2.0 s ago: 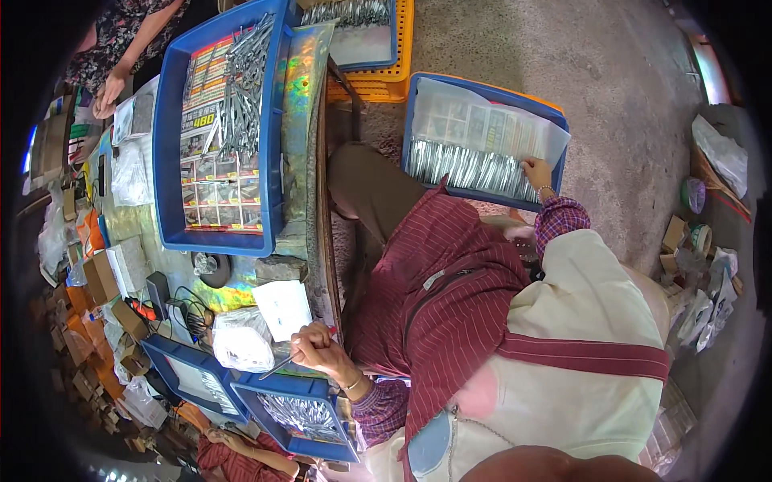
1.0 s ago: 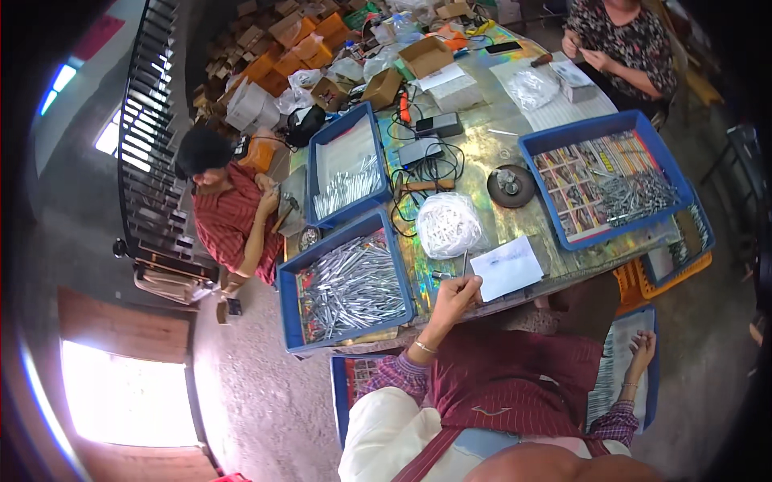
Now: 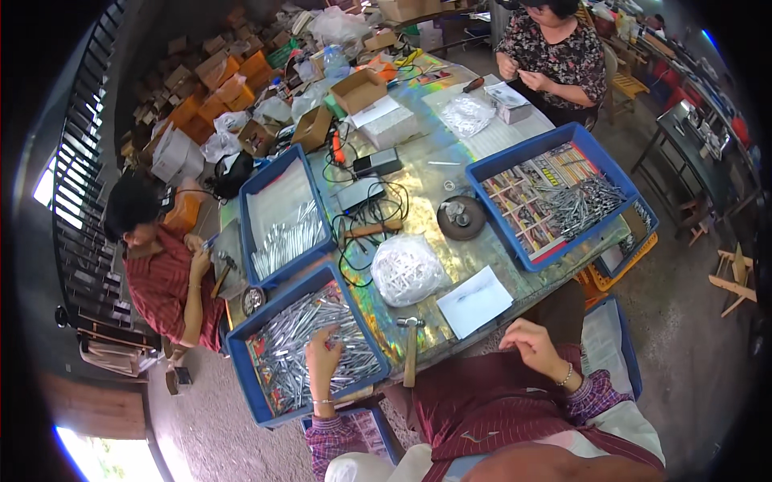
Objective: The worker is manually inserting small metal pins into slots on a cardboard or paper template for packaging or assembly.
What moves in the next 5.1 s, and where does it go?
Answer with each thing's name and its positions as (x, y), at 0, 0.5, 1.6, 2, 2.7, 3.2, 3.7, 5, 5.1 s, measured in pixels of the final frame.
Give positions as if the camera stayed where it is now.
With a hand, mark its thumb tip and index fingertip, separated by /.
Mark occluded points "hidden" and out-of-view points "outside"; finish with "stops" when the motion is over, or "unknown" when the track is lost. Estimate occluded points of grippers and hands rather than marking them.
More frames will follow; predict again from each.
thin metal hand tool: hidden hidden hidden (422, 255) (419, 259) (446, 298) (471, 335) (504, 337) (509, 341)
slim silver metal piece: hidden hidden (503, 351) (500, 346) (492, 345) (499, 321) (494, 320) (509, 320) (507, 321)
left hand: (341, 345)/(335, 329) (345, 342)/(346, 331) (450, 324)/(460, 312) (404, 267)/(408, 258) (396, 269)/(402, 264) (430, 299)/(426, 295) (478, 334)/(477, 327) (491, 340)/(496, 328) (494, 343)/(498, 331)
right hand: (519, 340)/(506, 344) (497, 356)/(485, 357) (504, 323)/(493, 329) (501, 330)/(490, 335) (507, 337)/(503, 339) (504, 328)/(489, 326) (514, 316)/(500, 313) (507, 328)/(499, 318) (506, 330)/(498, 320)

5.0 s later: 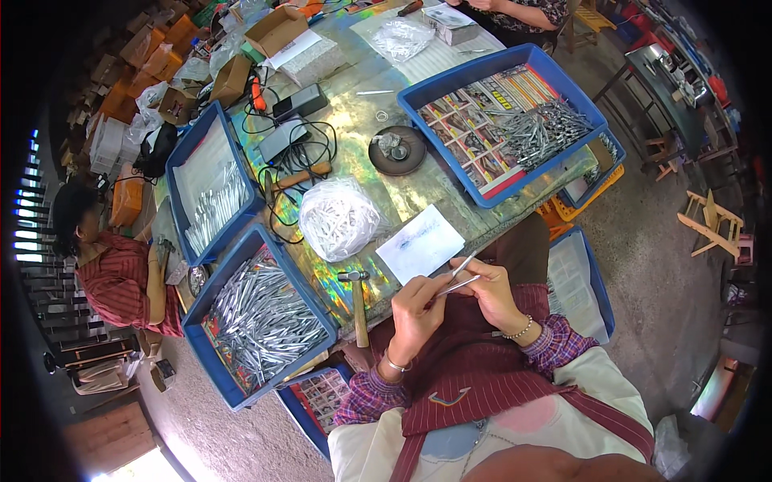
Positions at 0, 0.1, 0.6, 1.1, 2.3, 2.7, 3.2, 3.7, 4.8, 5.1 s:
thin metal hand tool: (458, 286) (464, 289) (404, 261) (401, 259) (352, 290) (379, 254) (379, 247) (380, 249) (380, 237) (373, 253)
slim silver metal piece: (462, 265) (461, 266) (450, 302) (441, 288) (414, 254) (428, 249) (430, 249) (432, 250) (419, 259) (430, 258)
small white strip: hidden hidden (429, 283) (426, 282) hidden hidden hidden hidden (392, 208) hidden
left hand: (443, 289)/(447, 277) (447, 292)/(450, 279) (429, 282)/(432, 277) (426, 279)/(428, 276) (394, 250)/(398, 269) (397, 240)/(402, 261) (403, 239)/(407, 261) (400, 232)/(407, 256) (392, 234)/(390, 230) (415, 257)/(417, 284)
right hand: (461, 274)/(451, 263) (461, 275)/(450, 264) (451, 293)/(438, 296) (448, 297)/(437, 287) (427, 255)/(426, 254) (447, 249)/(445, 243) (442, 252)/(441, 245) (438, 256)/(440, 249) (435, 260)/(439, 253) (436, 261)/(444, 255)

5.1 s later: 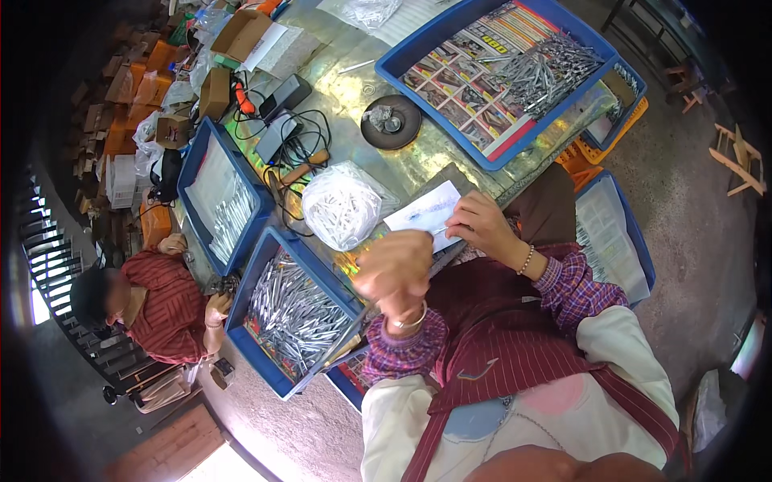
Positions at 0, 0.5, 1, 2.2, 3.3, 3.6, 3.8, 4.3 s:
thin metal hand tool: (379, 239) (371, 270) (368, 257) hidden (311, 246) (306, 251) (303, 254) (294, 261)
slim silver metal piece: (442, 233) (431, 232) (614, 200) hidden hidden hidden hidden hidden
left hand: (406, 250)/(419, 272) (400, 243)/(408, 265) (401, 235)/(402, 262) (404, 220)/(412, 239) (300, 273)/(302, 249) (293, 267)/(289, 243) (293, 268)/(288, 253) (292, 275)/(290, 269)
right hand: (448, 234)/(455, 227) (441, 235)/(449, 227) (625, 201)/(625, 197) (612, 264)/(612, 256) (489, 266)/(476, 267) (480, 276)/(469, 275) (474, 285)/(463, 283) (469, 288)/(459, 285)

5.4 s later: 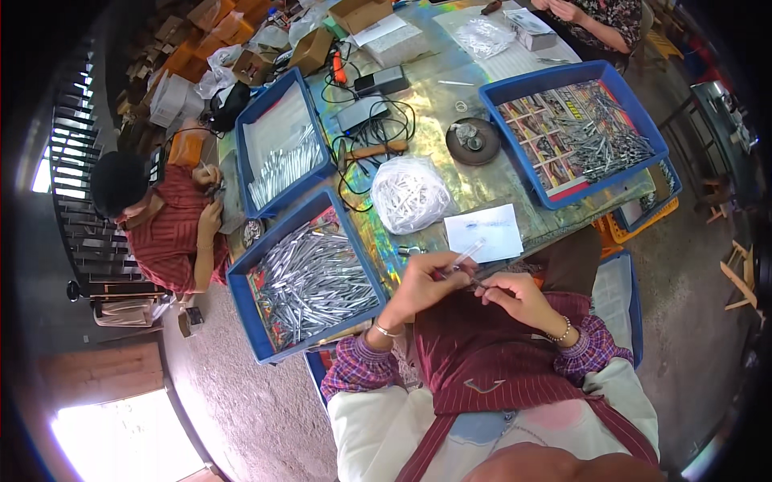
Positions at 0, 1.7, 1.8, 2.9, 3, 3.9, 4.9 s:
thin metal hand tool: (464, 255) (416, 194) (419, 190) (424, 243) (444, 251) (512, 274) (460, 240)
slim silver metal piece: (475, 281) (442, 213) (443, 212) (502, 266) (502, 263) (511, 254) (500, 274)
small white strip: hidden hidden hidden (431, 227) (457, 229) hidden (485, 256)
left hand: (463, 275)/(466, 264) (401, 212)/(400, 202) (400, 212)/(398, 203) (435, 245)/(436, 238) (452, 251)/(453, 243) (488, 273)/(497, 260) (483, 261)/(484, 253)
right hand: (489, 292)/(482, 290) (467, 217)/(459, 208) (463, 218)/(456, 208) (500, 259)/(492, 249) (506, 258)/(499, 249) (509, 260)/(504, 246) (507, 270)/(495, 268)

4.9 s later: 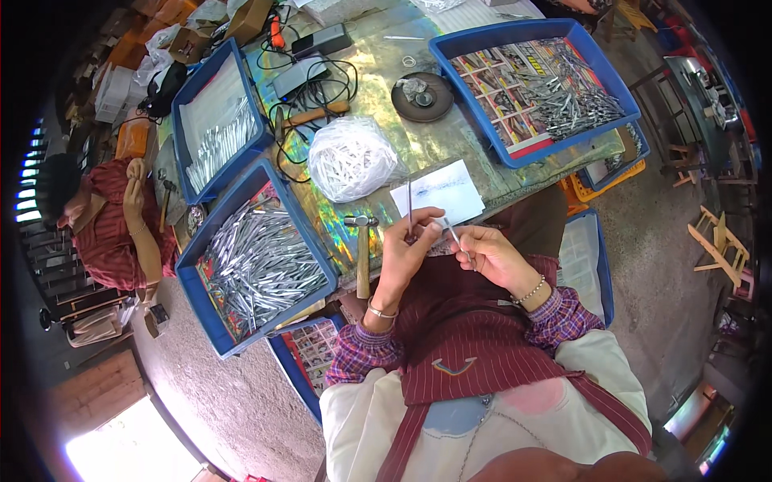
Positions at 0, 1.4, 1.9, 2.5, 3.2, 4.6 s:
thin metal hand tool: (410, 207) (373, 207) (390, 206) (409, 204) (430, 202) hidden
slim silver metal piece: (457, 241) (439, 209) (443, 212) (455, 215) (505, 149) (552, 331)
small white strip: (439, 223) (398, 189) (401, 189) hidden hidden hidden
left hand: (437, 228)/(438, 220) (404, 192)/(407, 218) (417, 196)/(419, 220) (438, 210)/(440, 224) (443, 203)/(443, 223) (406, 203)/(396, 238)
right hand: (465, 237)/(451, 234) (459, 212)/(459, 205) (459, 216)/(459, 208) (466, 213)/(466, 208) (541, 144)/(531, 137) (562, 323)/(562, 323)

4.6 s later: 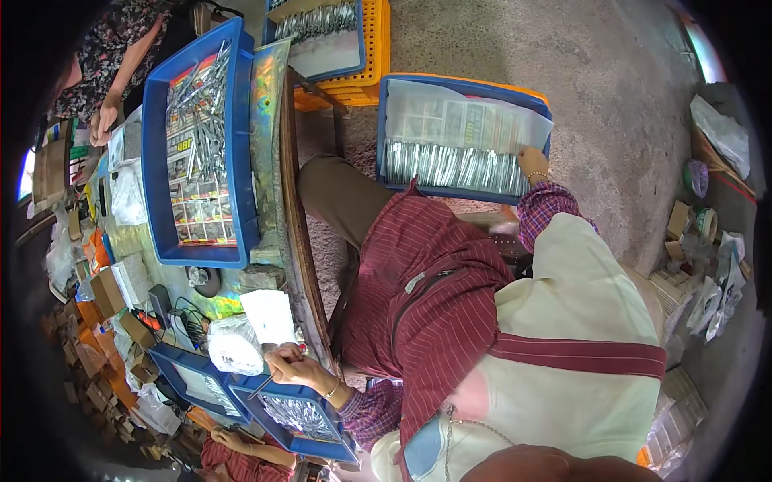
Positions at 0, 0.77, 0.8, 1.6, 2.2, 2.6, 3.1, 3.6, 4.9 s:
thin metal hand tool: hidden (274, 395) (273, 395) hidden hidden (266, 419) (347, 371) (232, 354) (226, 391)
slim silver metal piece: hidden hidden hidden hidden hidden hidden (312, 355) (255, 345) (265, 333)
left hand: (264, 354)/(289, 365) (278, 381)/(296, 378) (279, 387)/(295, 384) (278, 378)/(269, 374) (277, 387)/(273, 384) (269, 403)/(267, 400) (324, 371)/(309, 363) (250, 365)/(241, 361) (237, 378)/(233, 378)
right hand: (518, 154)/(520, 152) (424, 111)/(413, 108) (407, 116)/(396, 113) (334, 326)/(325, 339) (343, 335)/(332, 341) (341, 334)/(331, 341) (305, 340)/(312, 351) (262, 342)/(262, 337) (269, 340)/(272, 335)

